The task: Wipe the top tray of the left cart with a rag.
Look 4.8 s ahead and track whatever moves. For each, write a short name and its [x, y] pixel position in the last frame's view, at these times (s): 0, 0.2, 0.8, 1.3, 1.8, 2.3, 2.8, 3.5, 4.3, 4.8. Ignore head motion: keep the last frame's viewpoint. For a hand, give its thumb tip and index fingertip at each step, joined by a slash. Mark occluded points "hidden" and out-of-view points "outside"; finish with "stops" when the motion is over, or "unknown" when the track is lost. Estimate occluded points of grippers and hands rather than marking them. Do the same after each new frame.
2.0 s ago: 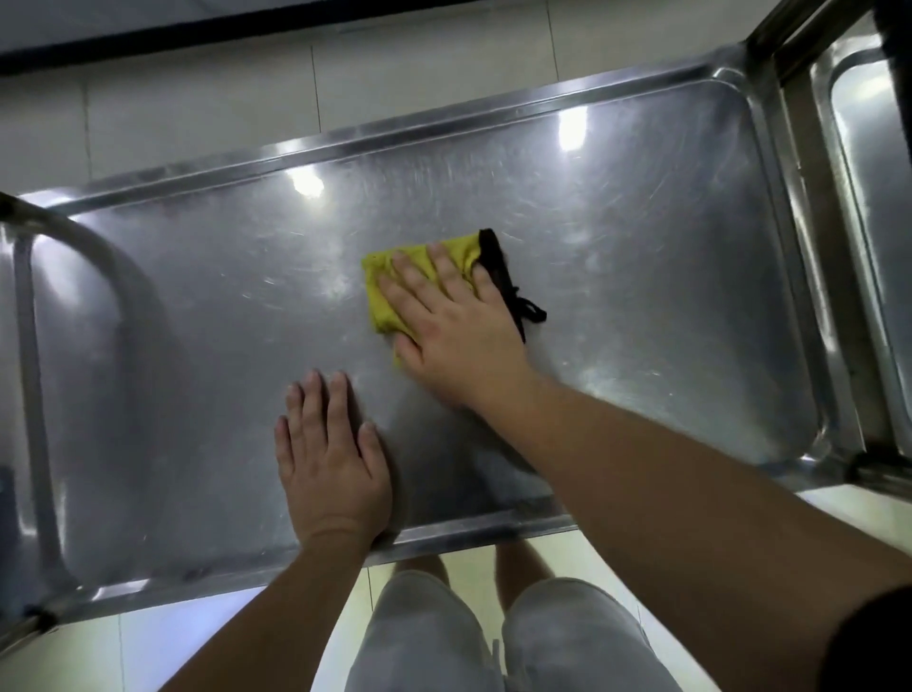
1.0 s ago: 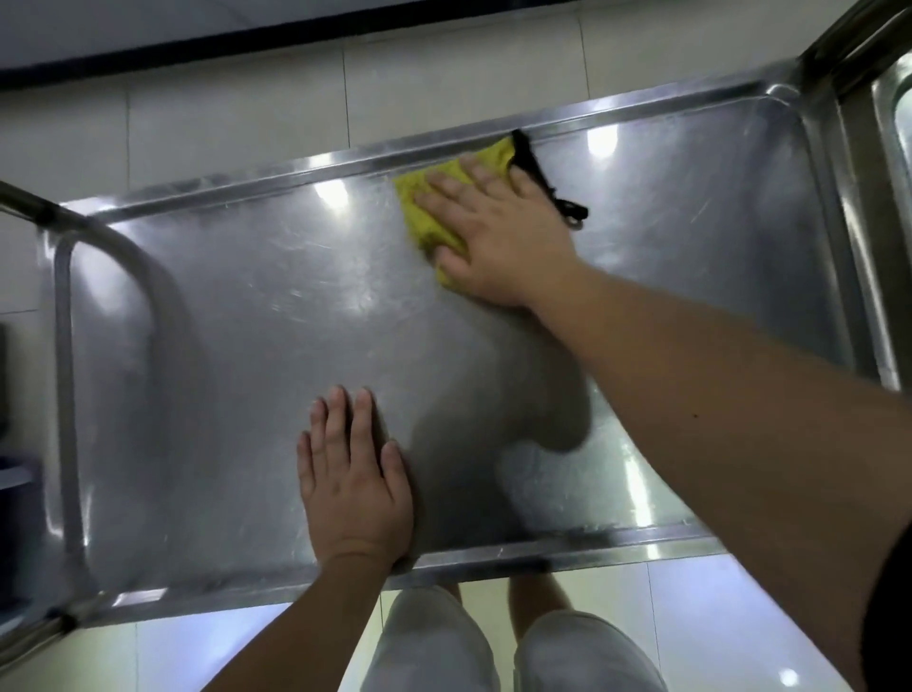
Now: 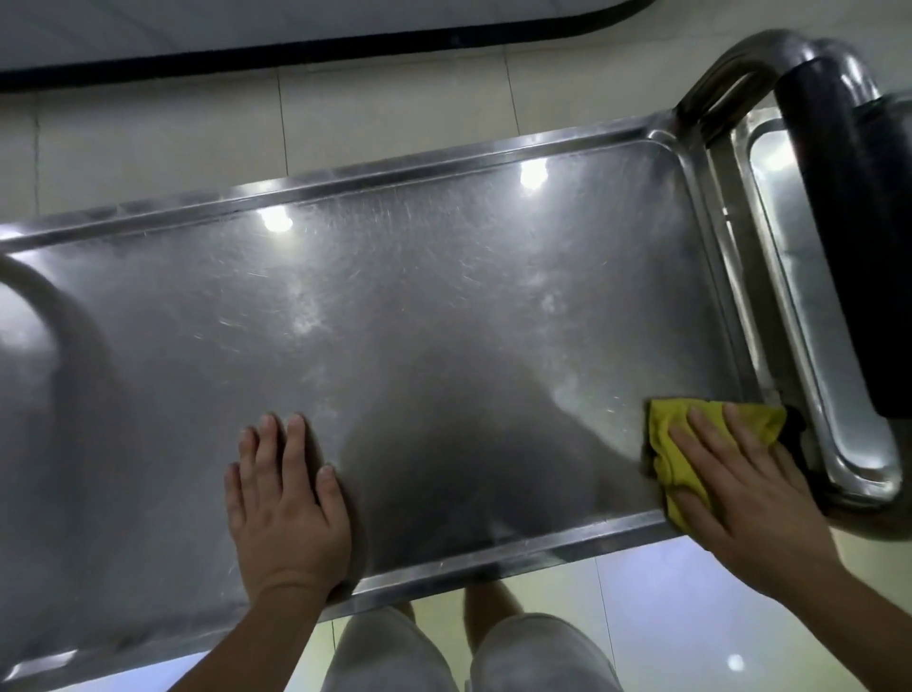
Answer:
yellow rag with black edge: [710, 445] [693, 384] [632, 225] [611, 370] [537, 220] [490, 399] [411, 218] [402, 279] [481, 518] [405, 606]
left hand: [322, 470]/[285, 419] [321, 470]/[286, 419] [321, 469]/[286, 418] [321, 466]/[286, 417] [321, 467]/[288, 416] [323, 468]/[287, 419] [325, 469]/[290, 420] [323, 468]/[289, 419] [320, 468]/[290, 418] [272, 556]/[269, 502]
right hand: [678, 484]/[674, 427] [653, 423]/[650, 365] [588, 252]/[595, 198] [573, 413]/[566, 354] [491, 248]/[498, 192] [465, 461]/[444, 398] [368, 263]/[371, 206] [365, 326]/[361, 270] [440, 555]/[448, 502] [379, 613]/[423, 590]

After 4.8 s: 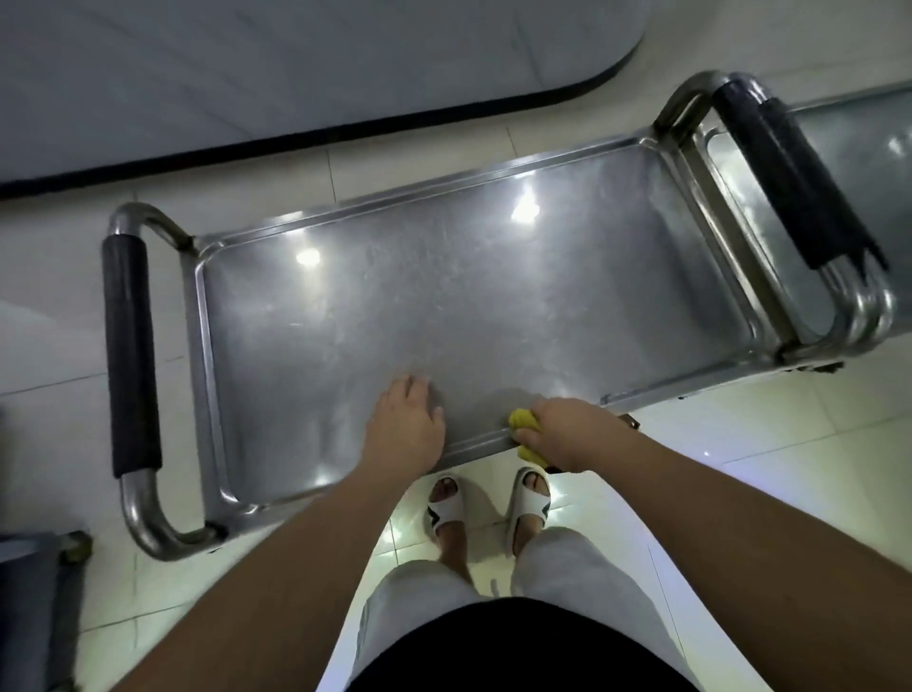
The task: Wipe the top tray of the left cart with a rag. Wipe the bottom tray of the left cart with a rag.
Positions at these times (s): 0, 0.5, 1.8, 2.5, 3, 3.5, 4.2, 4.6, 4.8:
yellow rag with black edge: [530, 431] [546, 534] [406, 507] [315, 460] [463, 415] [360, 412] [493, 370] [330, 410] [319, 448]
left hand: [437, 408]/[425, 382] [393, 583]/[382, 541] [314, 550]/[289, 534] [278, 491]/[289, 505] stops
right hand: [517, 430]/[538, 427] [530, 537]/[551, 526] [398, 502]/[415, 511] [290, 491]/[281, 462] [437, 425]/[444, 396] [336, 432]/[337, 408] [470, 369]/[489, 356] [306, 432]/[306, 410] [301, 477]/[291, 453]

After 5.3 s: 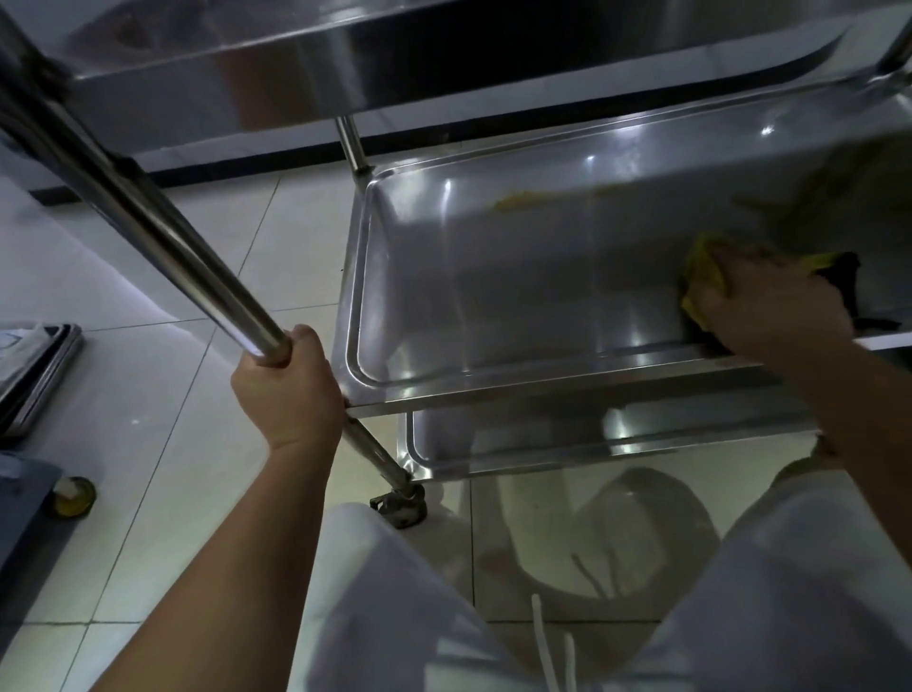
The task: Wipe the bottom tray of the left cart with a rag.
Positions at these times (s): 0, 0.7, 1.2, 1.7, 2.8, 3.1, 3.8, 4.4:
yellow rag with black edge: [755, 282] [566, 261] [732, 278] [735, 277] outside [699, 214] outside outside
left hand: [299, 332]/[302, 357] [295, 334]/[304, 349] [304, 342]/[307, 352] [564, 403]/[566, 395] [674, 299]/[630, 277] [671, 304]/[630, 274] stops
right hand: [698, 281]/[720, 256] [518, 284]/[523, 253] [678, 298]/[674, 264] [680, 297]/[672, 262] [881, 202]/[885, 182] [661, 245]/[643, 208] [846, 194]/[856, 172] [897, 190]/outside

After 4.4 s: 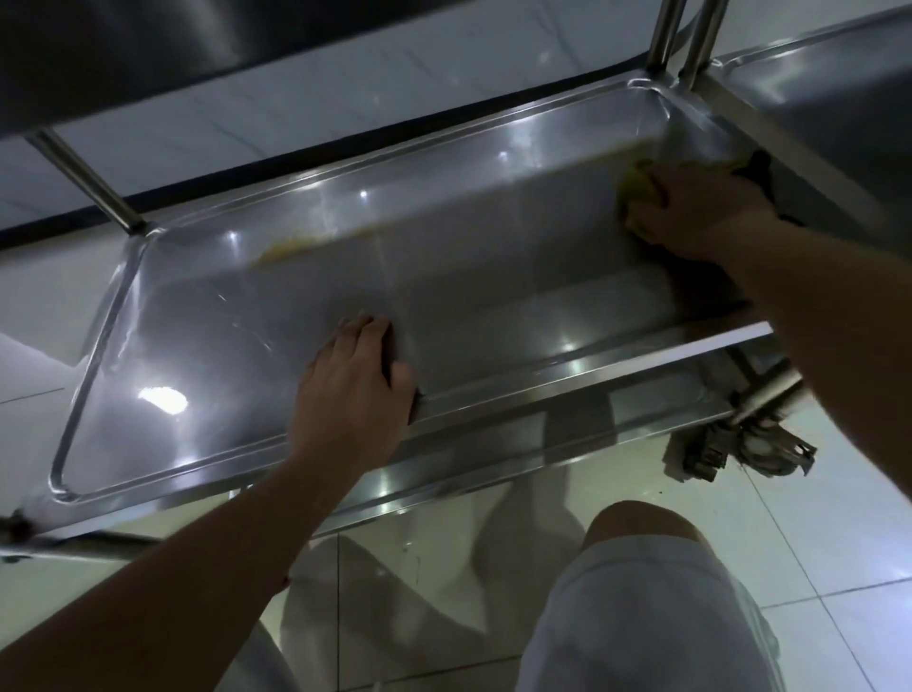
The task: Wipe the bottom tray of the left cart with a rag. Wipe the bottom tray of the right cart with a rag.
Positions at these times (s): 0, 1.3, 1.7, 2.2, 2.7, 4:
yellow rag with black edge: [691, 193] [642, 288] [501, 338] [344, 544] hidden outside
left hand: [397, 362]/[380, 323] [389, 357]/[378, 324] [373, 365]/[381, 338] [139, 659]/[193, 590] unknown
right hand: [623, 207]/[649, 183] [581, 298]/[604, 280] [448, 368]/[480, 352] [306, 547]/[395, 558] unknown

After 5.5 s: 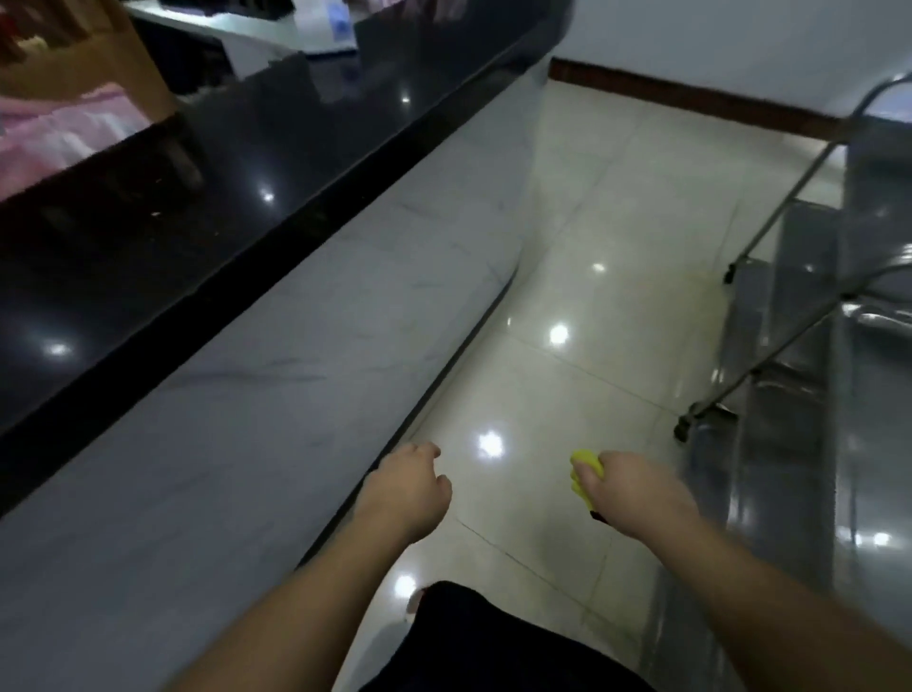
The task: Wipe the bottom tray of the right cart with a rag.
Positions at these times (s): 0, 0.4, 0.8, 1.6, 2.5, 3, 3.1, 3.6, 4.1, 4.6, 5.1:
yellow rag with black edge: [587, 478] [698, 418] [776, 375] [711, 350] [720, 376] [764, 384] [770, 390] [828, 489] [833, 408] [821, 520] [786, 412]
left hand: [439, 472]/[435, 446] [549, 355]/[551, 345] [663, 281]/[663, 275] [739, 274]/[748, 283] [735, 334]/[746, 335] [783, 349]/[783, 349] [785, 349]/[782, 349] [785, 353]/[783, 350] [786, 355]/[787, 350] stops
right hand: [578, 457]/[603, 487] [702, 394]/[699, 433] [786, 358]/[771, 391] [724, 353]/[701, 352] [734, 375]/[707, 380] [767, 378]/[768, 394] [763, 379]/[769, 392] [831, 469]/[844, 496] [822, 385]/[847, 398] [825, 497]/[840, 527] [775, 392]/[799, 404]

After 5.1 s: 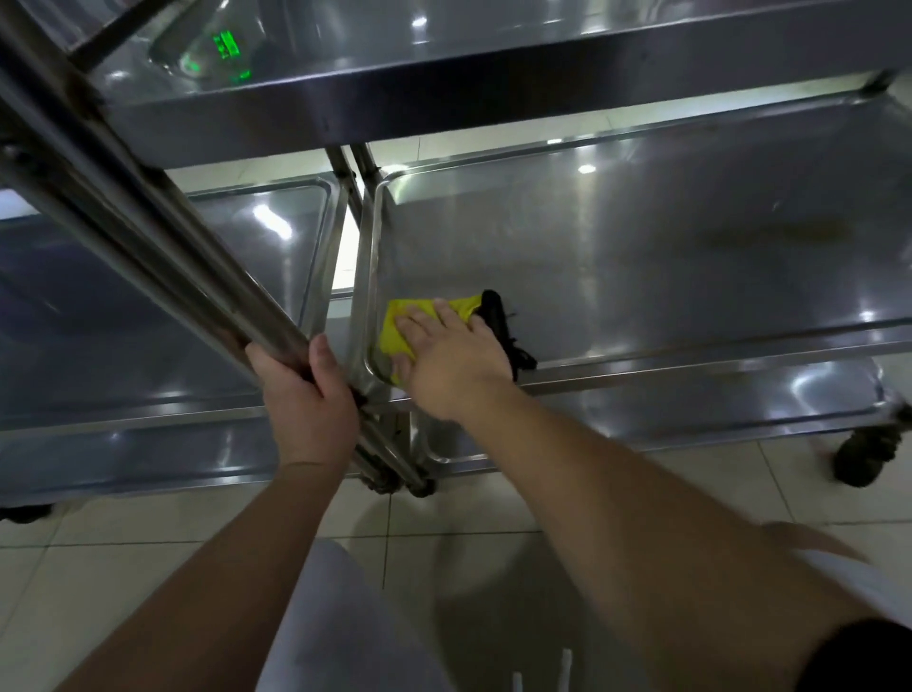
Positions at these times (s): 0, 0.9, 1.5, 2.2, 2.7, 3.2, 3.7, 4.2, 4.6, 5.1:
yellow rag with black edge: [439, 325] [546, 260] [701, 286] [701, 291] [722, 288] outside [692, 222] outside [865, 255] outside
left hand: [312, 335]/[279, 331] [313, 340]/[290, 339] [315, 341]/[294, 342] [557, 376]/[545, 350] [639, 305]/[616, 281] [641, 308]/[619, 277] [663, 306]/[623, 279] [661, 308]/[625, 279] [648, 309]/[623, 279] [650, 308]/[624, 276]
right hand: [400, 349]/[404, 310] [506, 277]/[509, 247] [658, 302]/[659, 265] [657, 297]/[659, 263] [687, 303]/[680, 265] outside [663, 237]/[651, 208] [906, 189]/outside [820, 264]/[804, 232] outside

